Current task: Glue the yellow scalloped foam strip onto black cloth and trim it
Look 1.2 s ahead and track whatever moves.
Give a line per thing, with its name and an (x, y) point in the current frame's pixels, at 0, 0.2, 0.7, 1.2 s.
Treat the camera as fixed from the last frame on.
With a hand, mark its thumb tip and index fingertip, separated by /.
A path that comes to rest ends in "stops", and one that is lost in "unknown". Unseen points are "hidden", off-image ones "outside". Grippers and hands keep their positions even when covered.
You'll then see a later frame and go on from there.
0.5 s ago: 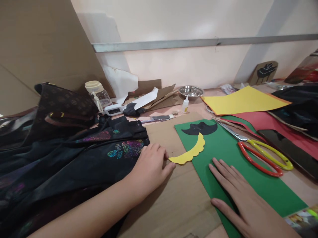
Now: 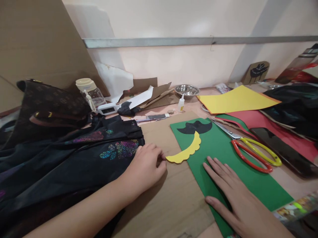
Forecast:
yellow scalloped foam strip: (187, 153) (187, 153) (173, 178) (161, 212)
left hand: (163, 161)/(163, 163) (166, 158)/(164, 163) (145, 177)/(144, 184) (127, 204)/(126, 214)
right hand: (206, 195)/(205, 164) (206, 194)/(204, 164) (205, 189)/(201, 161) outside/(177, 227)

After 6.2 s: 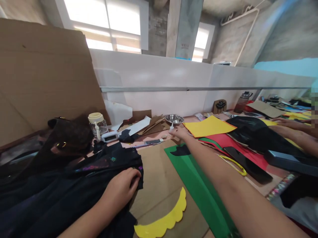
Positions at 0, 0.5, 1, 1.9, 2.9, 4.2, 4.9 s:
small glue bottle with yellow label: (172, 130) (177, 149) (191, 203) (168, 203) stops

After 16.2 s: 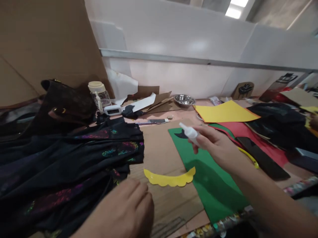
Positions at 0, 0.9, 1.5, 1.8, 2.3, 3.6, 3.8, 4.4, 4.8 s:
small glue bottle with yellow label: (191, 134) (190, 136) (177, 155) (172, 166) (165, 168) (164, 168) (164, 168) (168, 169) (165, 172)
right hand: (192, 135)/(187, 130) (187, 138)/(183, 134) (165, 161)/(169, 154) (161, 166)/(165, 165) (157, 167)/(161, 167) (156, 168)/(160, 170) (155, 168)/(160, 170) (156, 168)/(162, 169) (153, 172)/(161, 172)

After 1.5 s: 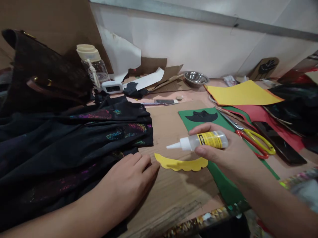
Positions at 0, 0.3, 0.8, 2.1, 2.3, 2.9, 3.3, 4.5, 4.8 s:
small glue bottle with yellow label: (203, 141) (193, 153) (183, 153) (182, 154) (182, 154) (188, 155) (183, 157) (193, 160) (195, 159)
left hand: (149, 172)/(158, 168) (154, 176)/(159, 168) (158, 181)/(160, 166) stops
right hand: (188, 147)/(190, 139) (179, 152)/(184, 151) (173, 152)/(177, 152) (172, 153)/(176, 155) (171, 153)/(176, 155) (173, 153)/(179, 155) (168, 157)/(177, 157) (180, 158)/(185, 159) (181, 158)/(186, 160)

